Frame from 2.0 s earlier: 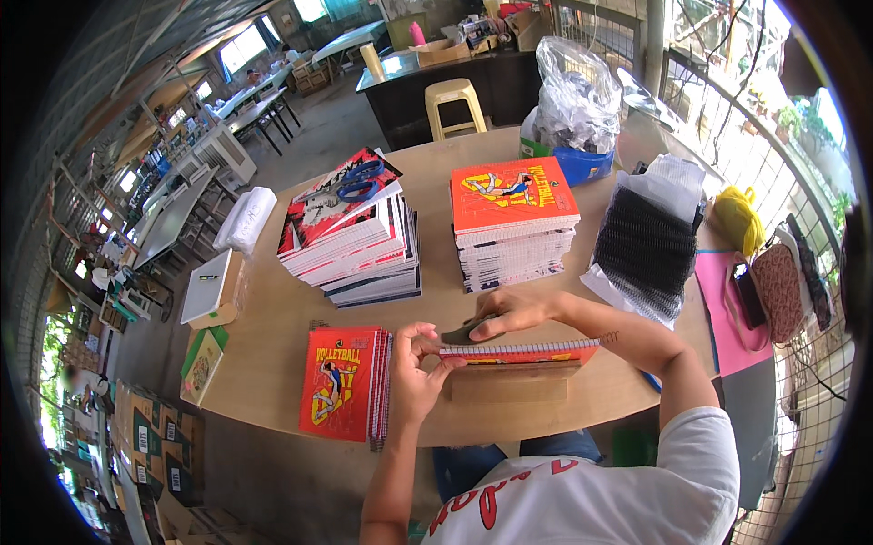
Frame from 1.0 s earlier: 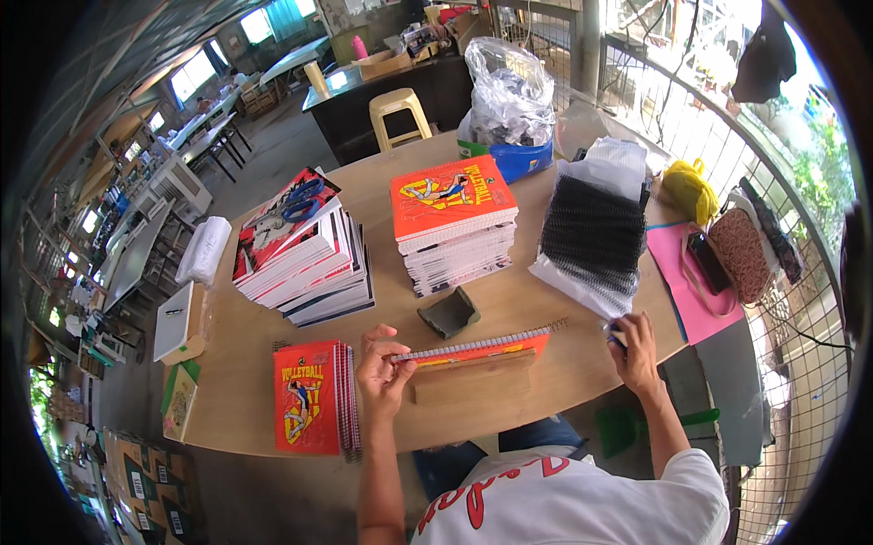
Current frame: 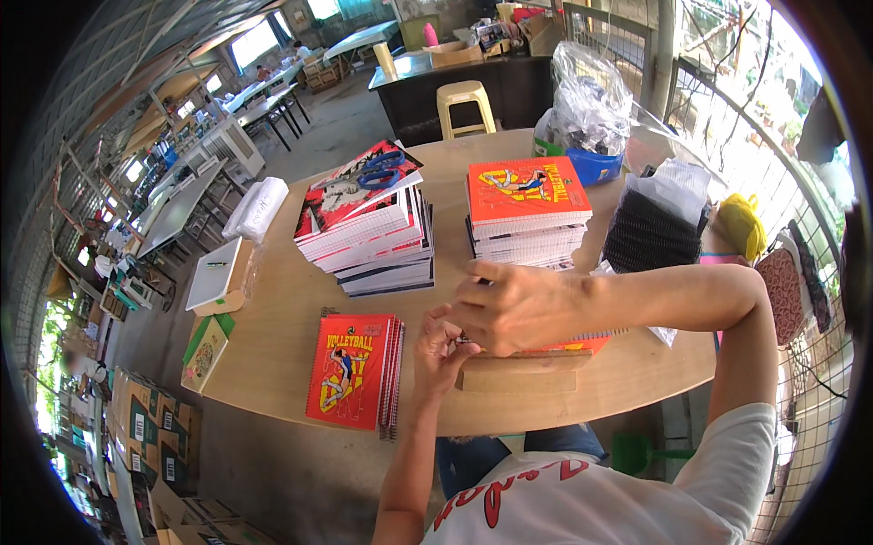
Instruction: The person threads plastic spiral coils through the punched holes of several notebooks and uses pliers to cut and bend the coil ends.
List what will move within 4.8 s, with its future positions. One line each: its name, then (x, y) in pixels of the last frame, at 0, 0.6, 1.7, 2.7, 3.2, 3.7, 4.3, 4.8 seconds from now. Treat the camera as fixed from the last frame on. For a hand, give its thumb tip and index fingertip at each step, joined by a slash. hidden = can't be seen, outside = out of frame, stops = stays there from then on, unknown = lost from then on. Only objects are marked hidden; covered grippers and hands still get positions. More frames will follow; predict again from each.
orange volleyball notebook: (546, 349) (535, 346) (342, 367) stops
orange volleyball notebook: (527, 189) (527, 189) (527, 189) (447, 307) (527, 335) (499, 340) stops
blue-handled pliers: (579, 276) (656, 260) (618, 327) stops
left hand: (480, 345)/(466, 342) (469, 340)/(457, 327) (415, 281)/(412, 271) (413, 322)/(387, 296) (478, 359)/(462, 326) (584, 341)/(569, 331) (570, 338)/(571, 332) (568, 337)/(569, 332)
right hand: (498, 336)/(492, 321) (646, 278)/(646, 253) (578, 363)/(585, 326) (518, 304)/(518, 288) (587, 337)/(572, 313) (638, 266)/(641, 258) (604, 333)/(593, 316) (594, 340)/(591, 330)

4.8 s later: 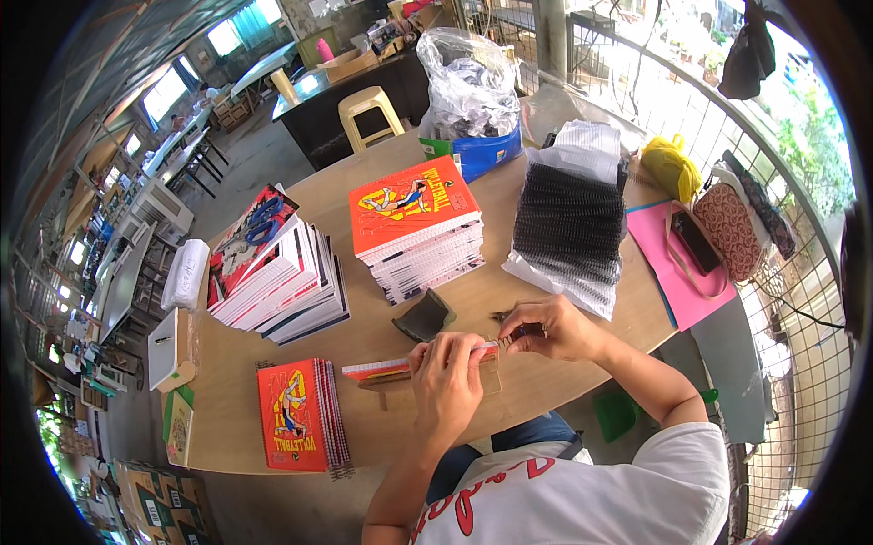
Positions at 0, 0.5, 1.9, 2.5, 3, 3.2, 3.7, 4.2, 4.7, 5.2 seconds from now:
orange volleyball notebook: (409, 365) (408, 366) (425, 369) (432, 372) (429, 372) (432, 372) (431, 372) (432, 372) stops
dark green rubber pad: (424, 316) (424, 316) (507, 304) (499, 331) (495, 342) (493, 340) (473, 332) (464, 330) (461, 336) (438, 350)
black spiral coil: (546, 338) (545, 344) (545, 340) (536, 347) (544, 356) (536, 358) (523, 358) (500, 355) (488, 357) (480, 368)
left hand: (479, 348)/(477, 344) (477, 353)/(473, 345) (495, 369)/(476, 358) (487, 368)/(463, 355) (488, 371)/(457, 342) (485, 368)/(450, 340) (464, 371)/(432, 353) (465, 371)/(431, 349) (436, 371)/(390, 363) (435, 371)/(388, 362)
right hand: (509, 344)/(503, 335) (505, 355)/(499, 338) (518, 308)/(503, 304) (513, 333)/(497, 335) (504, 331)/(487, 336) (493, 347)/(485, 335) (487, 335)/(476, 325) (476, 346)/(469, 334) (468, 331)/(447, 334) (449, 340)/(440, 349)

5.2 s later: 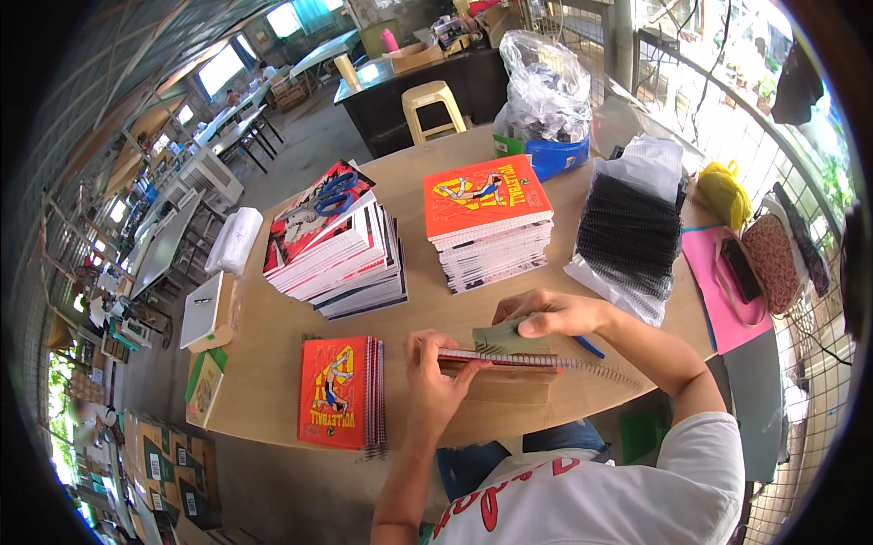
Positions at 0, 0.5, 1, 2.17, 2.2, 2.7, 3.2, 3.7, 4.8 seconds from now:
orange volleyball notebook: (498, 362) (500, 363) (494, 359) (504, 355) (503, 355) (507, 355) (504, 353) (510, 356) (345, 388)
blue-handled pliers: (587, 345) (587, 345) (587, 345) hidden hidden (584, 325) (422, 294) (445, 337) (556, 313)
dark green rubber pad: (506, 337) (482, 338) (473, 332) (445, 329) (447, 325) (481, 308) stops
black spiral coil: (539, 360) (527, 359) (509, 353) (514, 347) (513, 347) (513, 345) (515, 342) (520, 341) (377, 389)
left hand: (493, 360)/(449, 344) (491, 360)/(445, 340) (443, 353)/(421, 343) (448, 354)/(411, 330) (449, 355)/(413, 330) (449, 350)/(433, 340) (448, 345)/(419, 320) (449, 341)/(410, 316) (300, 379)/(301, 375)
right hand: (516, 328)/(501, 338) (492, 341)/(494, 340) (484, 339)/(478, 333) (451, 323)/(460, 326) (453, 326)/(464, 325) (577, 331)/(581, 305) (458, 327)/(442, 322) (466, 344)/(463, 317) (561, 327)/(566, 304)

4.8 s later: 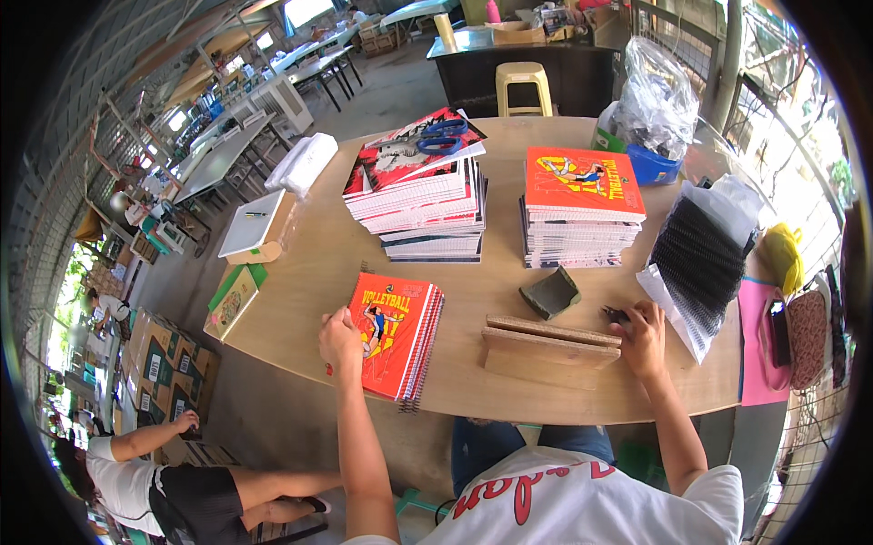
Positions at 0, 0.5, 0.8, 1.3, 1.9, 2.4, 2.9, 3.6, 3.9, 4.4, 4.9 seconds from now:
orange volleyball notebook: (582, 181) (584, 181) (577, 178) (496, 286) (551, 320) (535, 321) (537, 322) (539, 338) (539, 332) stops
blue-handled pliers: (621, 316) (662, 317) stops
wooden slotted stand: (548, 350) (557, 340) (572, 346) stops
black spiral coil: hidden hidden hidden hidden hidden hidden (692, 306) (660, 360) (662, 357) stops
left hand: (345, 313)/(347, 309) (528, 174)/(510, 168) (514, 187)/(506, 182) (450, 302)/(430, 271) (481, 344)/(472, 305) (612, 340)/(600, 315) (607, 329)/(600, 314) (586, 356)/(602, 353) (594, 346)/(604, 340) (605, 338)/(603, 333) (599, 339)/(599, 331)
right hand: (616, 331)/(626, 311) (594, 350)/(605, 317) (596, 351)/(616, 305) (564, 293)/(570, 279) (608, 331)/(595, 311) (666, 296)/(670, 293) (671, 304)/(664, 284) (631, 356)/(620, 345) (627, 357)/(622, 342) (626, 350)/(623, 329) (618, 346)/(621, 327)

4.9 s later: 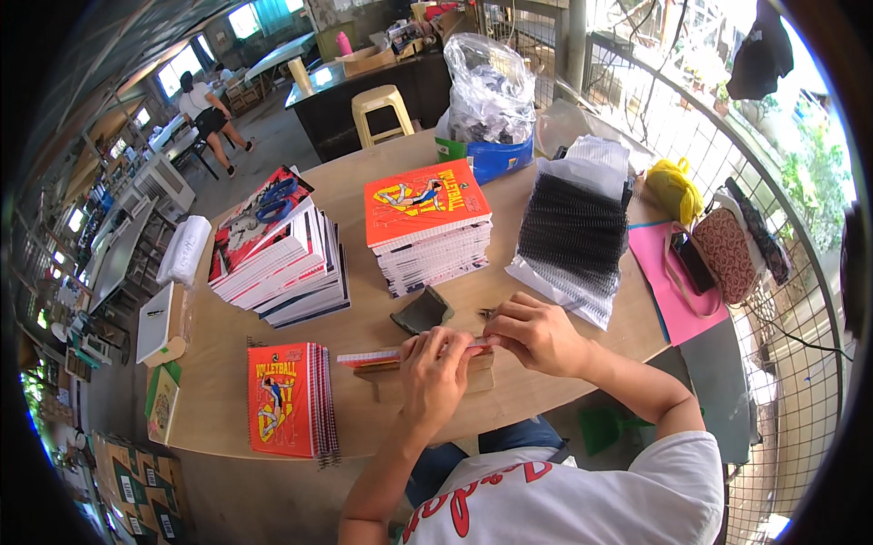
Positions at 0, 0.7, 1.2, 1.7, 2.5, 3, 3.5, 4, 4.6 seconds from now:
orange volleyball notebook: (409, 357) (406, 362) (419, 361) (420, 360) (421, 362) (425, 364) (434, 360) stops
dark green rubber pad: (423, 311) (408, 315) (501, 321) (499, 337) (479, 325) (459, 342) (437, 327) (422, 325) (421, 324)
black spiral coil: (540, 341) (515, 353) (534, 341) (532, 361) (522, 359) (493, 358) (478, 349) (469, 354) (455, 351)
left hand: (474, 347)/(470, 341) (503, 364)/(490, 354) (476, 360)/(458, 354) (473, 362)/(454, 353) (476, 365)/(437, 322) (438, 368)/(390, 354) (437, 363)/(389, 344) (438, 366)/(376, 331) (390, 355)/(366, 348)
right hand: (496, 349)/(490, 330) (398, 335)/(422, 303) (505, 332)/(499, 322) (508, 344)/(484, 343) (489, 325)/(464, 327) (471, 351)/(448, 342) (446, 346)/(434, 327) (424, 331)/(428, 321) (420, 324)/(423, 325)

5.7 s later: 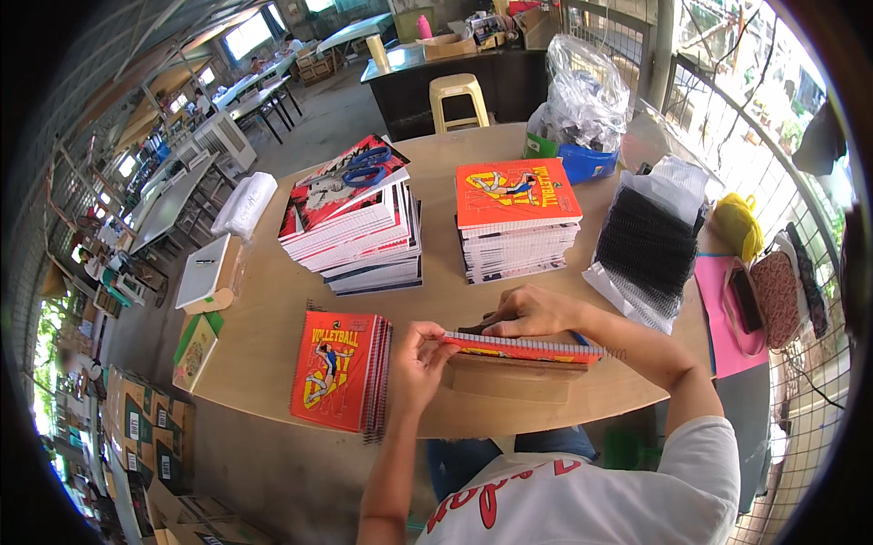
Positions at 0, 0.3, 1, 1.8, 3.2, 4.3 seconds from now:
orange volleyball notebook: (521, 352) (523, 355) (525, 356) (523, 356) (317, 374) (327, 372)
blue-handled pliers: (578, 338) (578, 335) (578, 329) (576, 281) (595, 294) (571, 310)
dark green rubber pad: (477, 327) (469, 326) (493, 314) stops
wooden slotted stand: (510, 377) (510, 377) (510, 377) (510, 377) (510, 377) (516, 357)
black spiral coil: (532, 345) (533, 348) (530, 351) (533, 349) (343, 383) hidden
left hand: (456, 347)/(439, 335) (458, 350)/(437, 329) (455, 346)/(455, 334) (464, 347)/(463, 343) (341, 296)/(335, 296) (471, 205)/(445, 206)
right hand: (488, 334)/(494, 330) (477, 330)/(494, 327) (574, 350)/(585, 312) (575, 298)/(580, 247) (595, 306)/(593, 286) (557, 369)/(563, 326)

